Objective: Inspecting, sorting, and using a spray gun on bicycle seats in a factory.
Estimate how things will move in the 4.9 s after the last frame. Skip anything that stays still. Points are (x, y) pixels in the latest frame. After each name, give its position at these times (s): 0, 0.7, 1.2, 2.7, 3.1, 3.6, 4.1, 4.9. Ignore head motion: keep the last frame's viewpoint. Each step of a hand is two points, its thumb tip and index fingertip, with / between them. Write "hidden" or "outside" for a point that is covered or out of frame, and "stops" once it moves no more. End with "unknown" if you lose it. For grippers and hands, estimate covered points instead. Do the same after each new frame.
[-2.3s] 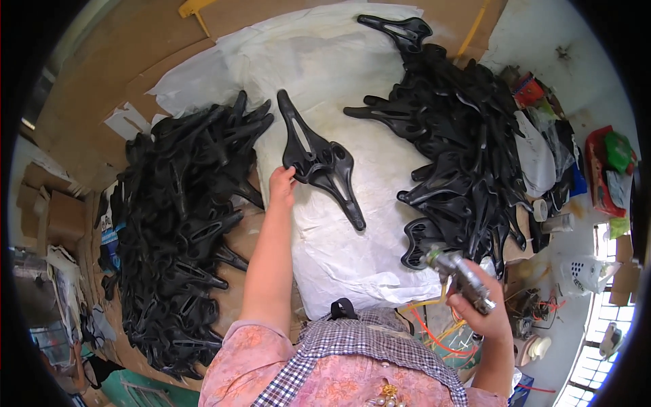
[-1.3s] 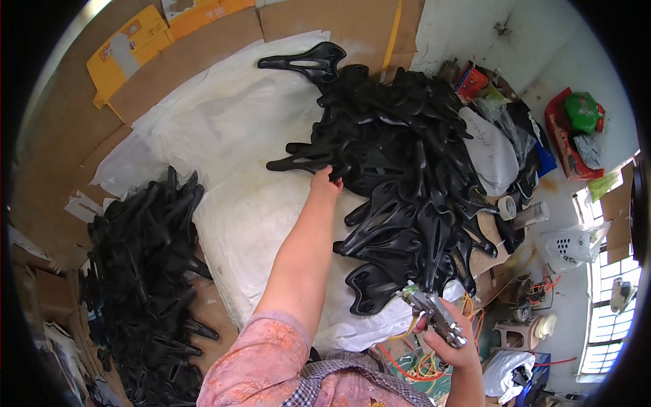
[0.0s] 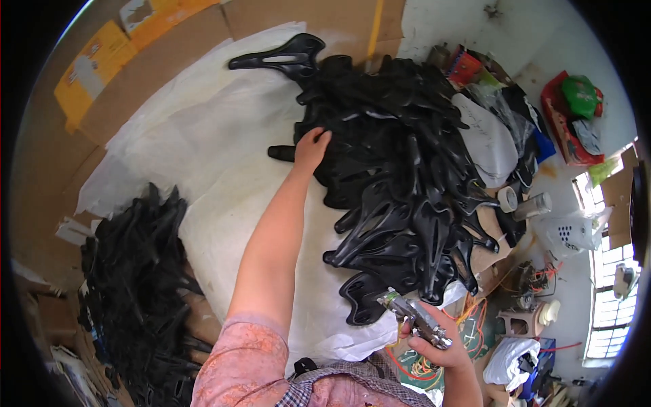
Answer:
metal spray gun: (415, 317) (384, 333) (378, 363) (404, 371) (397, 369) (431, 364) (429, 352) (373, 350)
black bicycle seat shell: (313, 153) (233, 250) (227, 252) hidden hidden hidden hidden hidden
black bicycle seat shell: hidden (301, 248) (301, 248) (247, 251) (233, 250) hidden hidden hidden
black bicycle seat shell: hidden (376, 207) (376, 207) (376, 207) (376, 207) (376, 207) (318, 200) (253, 225)
black bicycle seat shell: (370, 224) (370, 224) (370, 224) (370, 224) (370, 224) (370, 224) (349, 240) (279, 269)
left hand: (329, 139)/(318, 129) (245, 265)/(241, 260) (224, 268)/(212, 254) (230, 249)/(224, 246) (210, 238)/(203, 240) (288, 227)/(290, 220) (315, 237)/(305, 228) (234, 223)/(227, 222)
right hand: (409, 345)/(413, 306) (378, 360)/(378, 318) (374, 389)/(371, 348) (395, 395)/(398, 359) (390, 394)/(394, 355) (420, 391)/(429, 350) (416, 376)/(428, 338) (366, 377)/(368, 335)

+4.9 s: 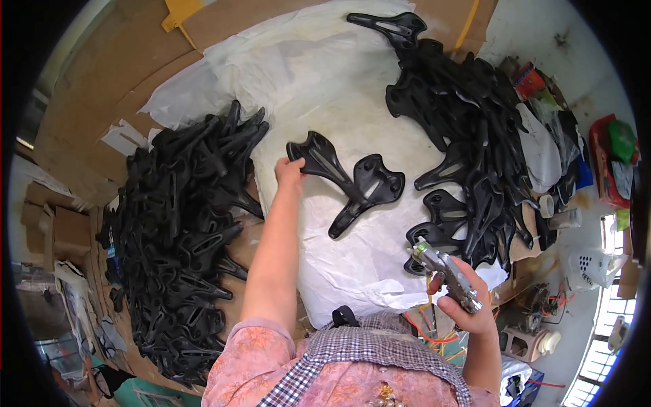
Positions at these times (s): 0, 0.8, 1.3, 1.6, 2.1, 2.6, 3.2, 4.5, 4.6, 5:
metal spray gun: (448, 275) (449, 274) (463, 291) (453, 293) (475, 301) (478, 308) (454, 294) (485, 299) (474, 297) (483, 274)
black bicycle seat shell: (323, 163) (194, 146) hidden hidden hidden hidden hidden hidden hidden hidden
black bicycle seat shell: (369, 191) (369, 191) (379, 149) (327, 153) hidden hidden hidden hidden hidden hidden
black bicycle seat shell: (434, 240) (434, 240) (434, 240) (434, 240) (434, 240) (429, 248) (311, 184) hidden hidden hidden
black bicycle seat shell: (452, 168) (452, 168) (452, 168) (452, 168) (452, 168) (452, 168) (452, 168) (429, 156) (383, 133) (330, 163)
left hand: (300, 160)/(292, 159) (204, 166)/(204, 165) (354, 157)/(355, 142) (301, 145)/(292, 138) (252, 154)/(254, 147) (406, 234)/(402, 222) (305, 210)/(304, 212) (413, 153)/(412, 154) (365, 138)/(366, 138) (319, 166)/(319, 170)
right hand: (437, 303)/(445, 259) (440, 305)/(445, 259) (455, 320)/(464, 277) (442, 315)/(448, 276) (464, 327)/(473, 288) (466, 330)/(478, 296) (441, 318)/(447, 276) (471, 321)/(483, 287) (466, 320)/(473, 285) (471, 304)/(480, 261)

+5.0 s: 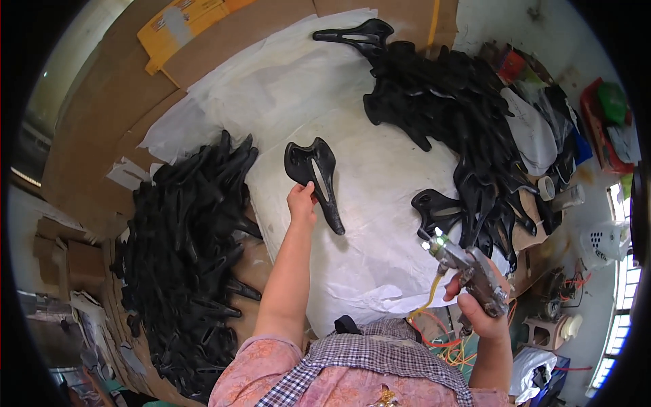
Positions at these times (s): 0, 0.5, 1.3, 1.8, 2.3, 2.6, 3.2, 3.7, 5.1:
metal spray gun: (468, 269) (475, 305) (467, 276) (477, 310) (484, 307) (455, 308) (471, 293) (491, 289) (540, 296)
black bicycle seat shell: (440, 211) (440, 211) (332, 206) hidden hidden hidden hidden hidden hidden
black bicycle seat shell: (472, 181) (472, 181) (472, 181) (472, 181) (417, 185) (313, 181) hidden hidden hidden
black bicycle seat shell: (479, 243) (479, 243) (479, 243) (479, 243) (446, 232) (421, 225) (421, 225) (407, 227) hidden
left hand: (311, 181)/(311, 184) (406, 181)/(402, 177) (318, 230)/(309, 224) (402, 185)/(401, 183) (390, 183)/(389, 183) (287, 178)/(288, 179) (218, 217)/(225, 214) (452, 238)/(444, 218) (254, 239)/(256, 238)
right hand: (457, 301)/(465, 255) (465, 328)/(475, 290) (455, 299)/(460, 260) (465, 330)/(476, 298) (471, 327)/(484, 296) (449, 329)/(450, 294) (464, 320)/(466, 281) (484, 310)/(484, 294) (529, 312)/(535, 287)

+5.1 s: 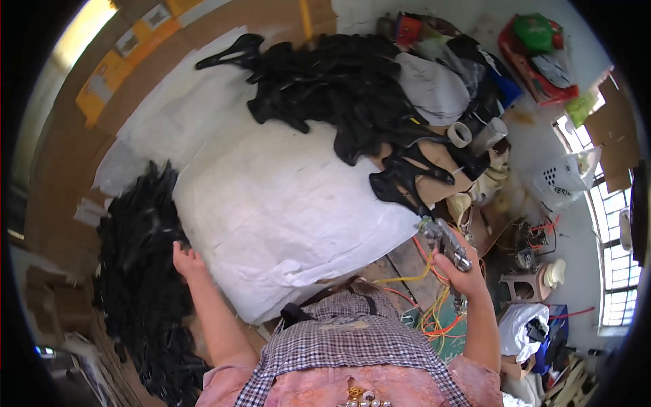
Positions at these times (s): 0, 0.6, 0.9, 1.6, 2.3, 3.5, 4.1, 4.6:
metal spray gun: (446, 242) (462, 181) (400, 168) (367, 84) (317, 119) (321, 163) (362, 137) (373, 145)
black bicycle seat shell: (398, 186) (398, 186) (398, 186) (398, 186) (398, 186) (253, 201) hidden hidden
black bicycle seat shell: (415, 163) (417, 168) (372, 167) (312, 154) (312, 154) (312, 154) (312, 154) (331, 159)
black bicycle seat shell: (235, 54) (235, 54) (235, 54) (235, 54) (219, 131) hidden hidden hidden
left hand: (177, 244)/(181, 245) (400, 181)/(385, 163) (359, 185)/(347, 179) (241, 88)/(236, 91) (216, 152)/(217, 149) (253, 224)/(246, 224) (190, 212)/(191, 210) (325, 181)/(319, 177)
right hand: (434, 263)/(436, 233) (454, 185)/(465, 173) (395, 178)/(401, 160) (372, 88)/(366, 87) (317, 127)/(312, 118) (323, 180)/(313, 160) (359, 152)/(354, 133) (372, 162)/(367, 139)

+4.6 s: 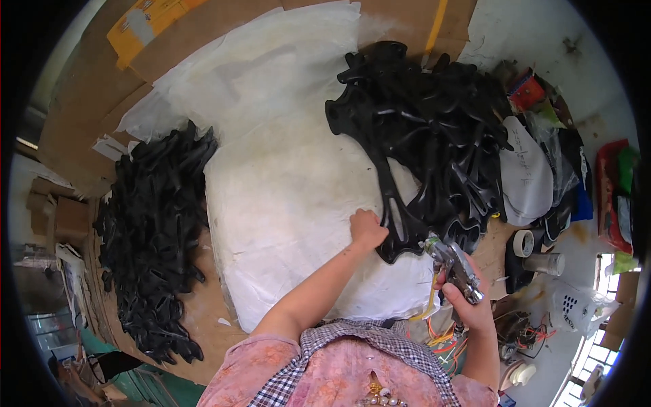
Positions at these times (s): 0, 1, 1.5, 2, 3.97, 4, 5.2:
metal spray gun: (455, 268) (442, 281) (445, 248) (442, 244) (483, 180) (490, 172) (366, 192)
black bicycle seat shell: (399, 221) (314, 207) hidden hidden hidden hidden hidden
black bicycle seat shell: (353, 122) (353, 122) (353, 122) (300, 128) hidden hidden hidden
left hand: (380, 232)/(375, 223) (303, 211)/(301, 208) (277, 147)/(271, 143) (275, 118)/(273, 118) (210, 147)/(220, 144) (222, 131)/(232, 131) (311, 175)/(312, 175)
right hand: (444, 290)/(452, 253) (435, 302)/(440, 256) (438, 275)/(441, 238) (440, 273)/(438, 237) (468, 204)/(476, 178) (477, 187)/(488, 167) (361, 215)/(369, 185)

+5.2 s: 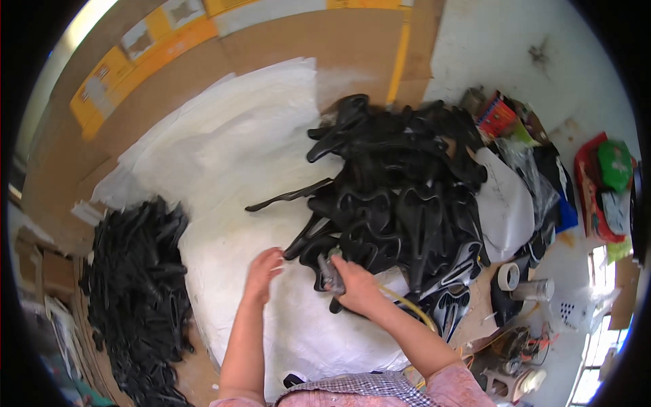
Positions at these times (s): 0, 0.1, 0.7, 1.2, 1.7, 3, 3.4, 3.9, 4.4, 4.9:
metal spray gun: (332, 273) (325, 281) hidden hidden (339, 295) hidden hidden (316, 307) (302, 374) (310, 395)
bunch of black bicycle seat shells: (437, 132) (437, 132) (443, 124) (431, 134) (387, 151) hidden hidden (348, 235) stops
black bicycle seat shell: hidden hidden hidden hidden hidden hidden (263, 331) (261, 303) (233, 301) (237, 273)
left hand: (277, 254)/(279, 250) (252, 249)/(251, 244) (416, 113)/(410, 108) (403, 149)/(396, 137) (384, 216)/(377, 197) outside outside (254, 328)/(260, 328) (223, 319)/(224, 319) (225, 289)/(228, 287)
right hand: (332, 288)/(336, 258) (329, 303)/(320, 271) (459, 147)/(468, 132) (429, 133)/(429, 126) (397, 164)/(384, 142) (206, 285)/(217, 241) (255, 316)/(252, 291) (327, 323)/(322, 305) (321, 379)/(313, 359) (316, 405)/(311, 378)

